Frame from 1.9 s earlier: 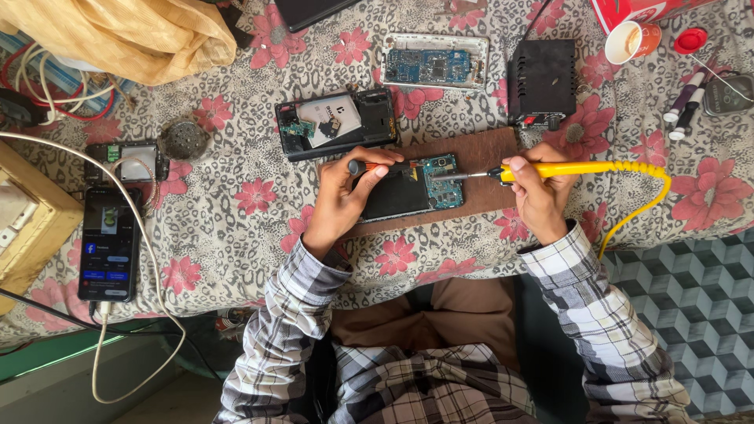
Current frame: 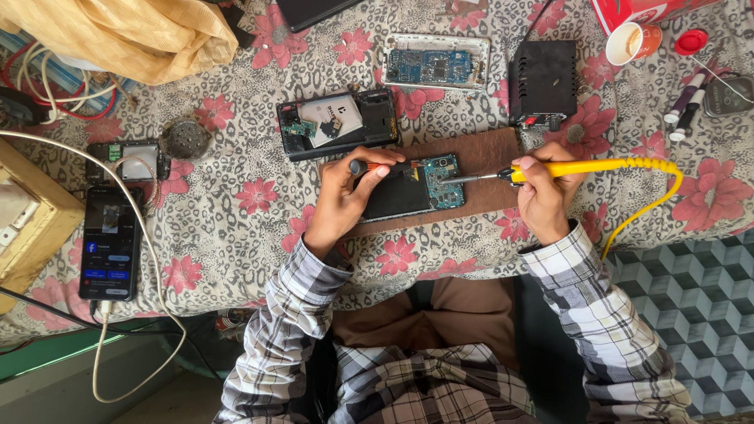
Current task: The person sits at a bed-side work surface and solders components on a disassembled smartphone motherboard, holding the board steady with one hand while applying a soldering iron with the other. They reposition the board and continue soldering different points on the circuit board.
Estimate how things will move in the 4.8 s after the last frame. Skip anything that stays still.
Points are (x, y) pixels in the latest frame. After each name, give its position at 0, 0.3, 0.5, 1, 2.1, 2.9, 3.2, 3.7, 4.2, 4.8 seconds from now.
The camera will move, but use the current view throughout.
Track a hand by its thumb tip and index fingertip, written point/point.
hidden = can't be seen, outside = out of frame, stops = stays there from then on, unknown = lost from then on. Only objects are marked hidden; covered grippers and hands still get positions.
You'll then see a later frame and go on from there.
yellow soldering iron: (549, 170) (550, 170) (553, 171) (554, 173) (557, 172) (558, 171) (558, 171) (558, 173) (559, 175) (540, 148)
right hand: (529, 159)/(532, 171) (532, 160)/(534, 171) (534, 160)/(535, 172) (536, 162)/(537, 173) (540, 160)/(541, 168) (541, 159)/(541, 167) (541, 159)/(544, 167) (540, 160)/(543, 171) (539, 162)/(542, 171) (506, 143)/(519, 155)

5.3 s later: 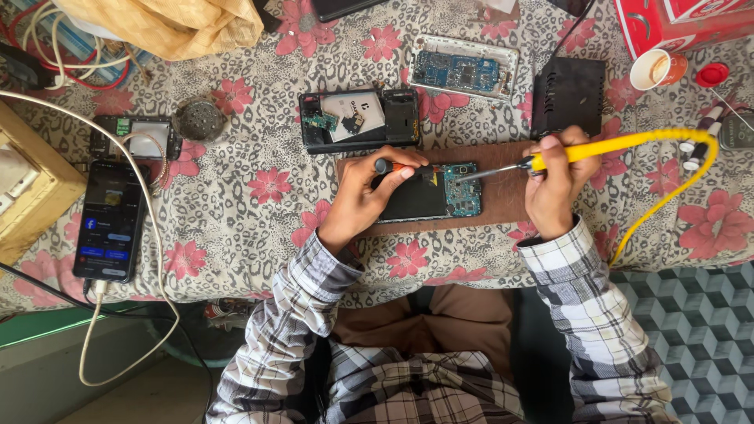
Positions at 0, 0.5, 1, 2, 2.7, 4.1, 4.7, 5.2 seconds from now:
yellow soldering iron: (568, 154) (562, 162) (559, 161) (562, 171) stops
right hand: (545, 141)/(556, 156) (537, 150)/(552, 163) (531, 150)/(542, 163) (538, 158)/(547, 167) (537, 156)/(542, 166) (536, 159)/(543, 173) (533, 159)/(542, 171) (536, 154)/(541, 164)

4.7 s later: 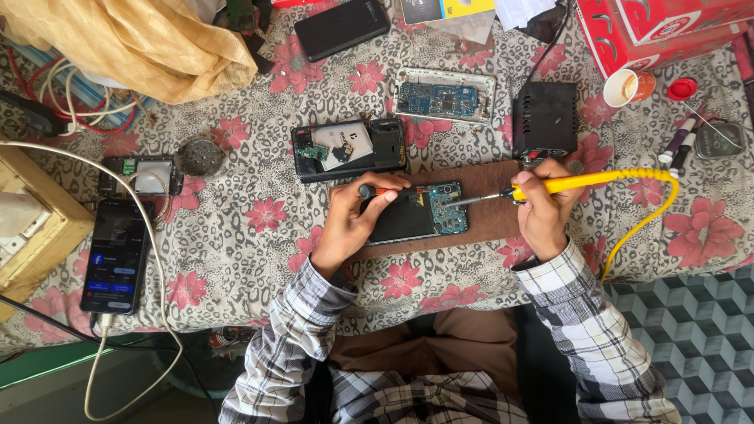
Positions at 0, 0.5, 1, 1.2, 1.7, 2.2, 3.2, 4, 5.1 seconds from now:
small orange screwdriver with black cap: (382, 192) (382, 189) (381, 190) (381, 190) (382, 191) (381, 191) (379, 188) (358, 188) (410, 190)
opened smartphone with blue-green motherboard: (417, 213) (417, 213) (417, 213) (417, 213) (417, 213) (417, 213) (417, 213) (402, 198) (431, 184)
left hand: (395, 193)/(399, 188) (393, 192)/(399, 187) (395, 192)/(399, 186) (394, 192)/(398, 186) (394, 193)/(398, 187) (394, 193)/(398, 187) (390, 189)/(395, 184) (387, 217)/(415, 189) (425, 218)/(427, 174)
right hand: (524, 175)/(533, 186) (526, 170)/(532, 180) (523, 173)/(529, 183) (522, 172)/(531, 184) (524, 172)/(530, 186) (524, 175)/(532, 188) (527, 171)/(534, 183) (534, 164)/(539, 161) (530, 174)/(533, 183)

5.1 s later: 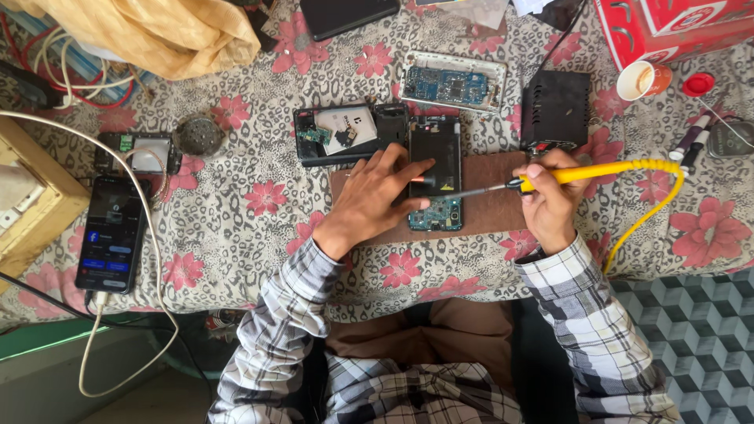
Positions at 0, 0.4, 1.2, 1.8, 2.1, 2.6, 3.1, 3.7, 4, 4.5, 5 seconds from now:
yellow soldering iron: (556, 177) (553, 188) (568, 194) (574, 193) (572, 191) (566, 188) stops
small orange screwdriver with black cap: (412, 179) (399, 147) (402, 187) (397, 191) stops
left hand: (427, 208)/(431, 164) (412, 156)/(417, 158) (421, 190)/(425, 189) (417, 196)/(422, 197) stops
right hand: (535, 167)/(538, 176) (528, 181)/(533, 187) (544, 188)/(554, 189) (551, 186)/(564, 184) (549, 181)/(567, 177) (540, 179)/(547, 190) stops

